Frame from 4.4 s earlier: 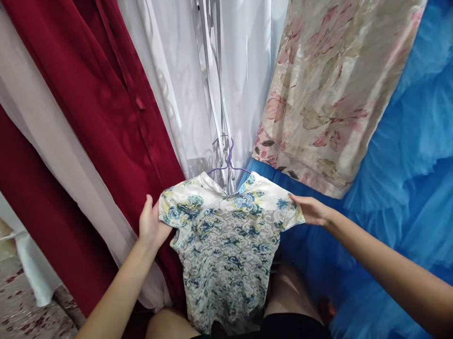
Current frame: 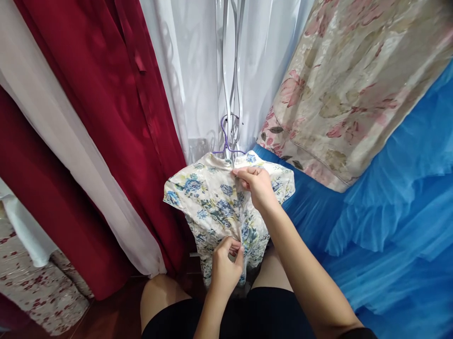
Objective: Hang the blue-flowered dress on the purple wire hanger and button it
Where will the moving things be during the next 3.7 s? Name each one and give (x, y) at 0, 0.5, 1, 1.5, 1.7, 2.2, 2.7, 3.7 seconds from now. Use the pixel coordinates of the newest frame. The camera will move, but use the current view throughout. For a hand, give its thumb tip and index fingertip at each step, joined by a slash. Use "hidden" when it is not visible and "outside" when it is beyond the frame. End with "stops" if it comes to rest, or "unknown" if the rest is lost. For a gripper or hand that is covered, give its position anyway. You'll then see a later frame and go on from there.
blue-flowered dress: (228, 212) (231, 201) (229, 210) (229, 222) (233, 231) (239, 266) (269, 277) (248, 226)
left hand: (242, 248)/(242, 252) (233, 213)/(234, 208) (207, 154)/(212, 155) (158, 186)/(159, 184) (172, 208)/(173, 206) (224, 224)/(227, 226) (252, 263)/(257, 258) (235, 236)/(226, 231)
right hand: (235, 171)/(241, 181) (240, 171)/(240, 175) (231, 182)/(233, 188) (224, 211)/(229, 216) (237, 220)/(240, 226) (251, 256)/(251, 250) (265, 267)/(263, 265) (261, 170)/(260, 171)

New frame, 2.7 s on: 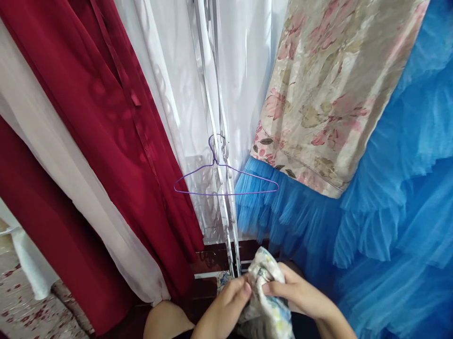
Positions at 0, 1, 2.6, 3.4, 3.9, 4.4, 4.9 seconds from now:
blue-flowered dress: (268, 297) (242, 242) (228, 233) (221, 267) (152, 305) (249, 245) (235, 247)
purple wire hanger: (223, 177) (223, 177) (212, 170) (175, 197) (140, 238) (245, 164) (222, 175)
left hand: (249, 282)/(256, 276) (225, 254)/(218, 249) (188, 183)/(187, 189) (169, 175)/(172, 184) (203, 182)/(210, 193) (167, 206)/(193, 208) (187, 242)/(186, 236)
right hand: (261, 286)/(260, 283) (254, 182)/(253, 183) (269, 167)/(267, 173) (231, 235)/(210, 178) (235, 220)/(233, 227) (308, 186)/(299, 183) (291, 188)/(286, 190)

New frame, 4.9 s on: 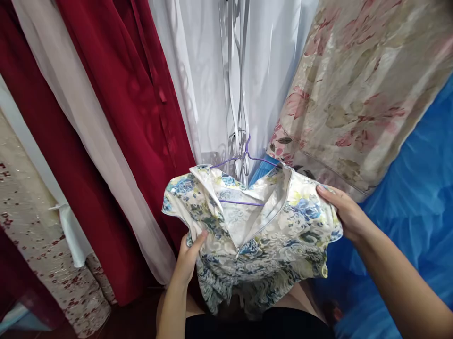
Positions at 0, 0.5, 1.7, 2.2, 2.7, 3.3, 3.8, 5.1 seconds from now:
blue-flowered dress: (251, 240) (246, 238) (252, 234) (254, 227) (251, 224) (247, 222) (254, 230) (281, 245)
left hand: (206, 231)/(203, 226) (223, 251)/(220, 244) (232, 251)/(226, 244) (256, 256)/(256, 264) (258, 261)/(258, 268) (258, 269)/(254, 273) (249, 190)/(253, 180) (232, 224)/(232, 223)
right hand: (313, 187)/(306, 189) (296, 247)/(293, 253) (254, 255)/(257, 263) (257, 252)/(260, 266) (261, 230)/(260, 238) (258, 178)/(257, 184) (264, 186)/(264, 192) (312, 241)/(311, 247)

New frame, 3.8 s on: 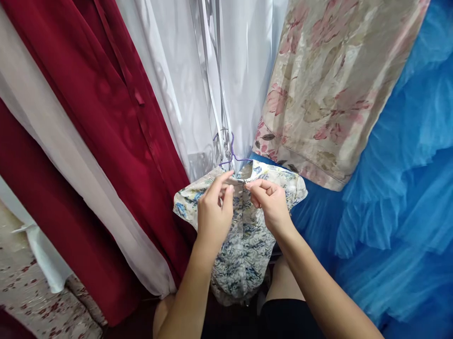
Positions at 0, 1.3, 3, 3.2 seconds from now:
blue-flowered dress: (242, 231) (272, 241) (226, 228) (224, 231)
purple wire hanger: (234, 161) (234, 161) (234, 161) (236, 173)
left hand: (235, 191)/(238, 180) (222, 226)/(223, 225) (193, 195)/(191, 194) (203, 190)/(204, 193)
right hand: (249, 185)/(250, 192) (300, 233)/(300, 239) (256, 191)/(249, 191) (257, 200)/(248, 201)

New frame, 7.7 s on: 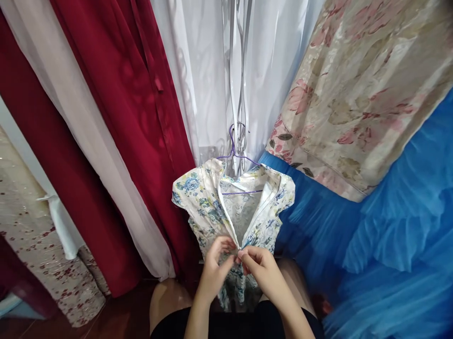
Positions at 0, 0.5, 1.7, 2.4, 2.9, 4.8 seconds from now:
blue-flowered dress: (235, 226) (233, 219) (238, 231) (232, 207) (249, 245) (299, 302)
left hand: (235, 253)/(233, 245) (242, 255)/(242, 260) (229, 186)/(235, 173) (169, 168)/(172, 168) (198, 230)/(199, 228) (262, 335)/(254, 301)
right hand: (238, 250)/(239, 268) (240, 241)/(238, 256) (243, 177)/(240, 188) (232, 209)/(236, 220) (274, 243)/(274, 260) unknown

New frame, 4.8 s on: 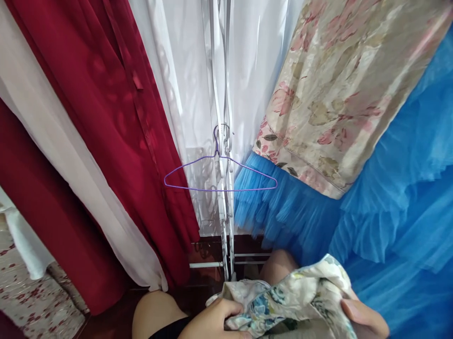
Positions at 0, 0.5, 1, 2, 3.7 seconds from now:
blue-flowered dress: (287, 303) (271, 300) (251, 296) (228, 226) (162, 314)
purple wire hanger: (220, 171) (220, 171) (220, 171) (220, 171) (164, 236)

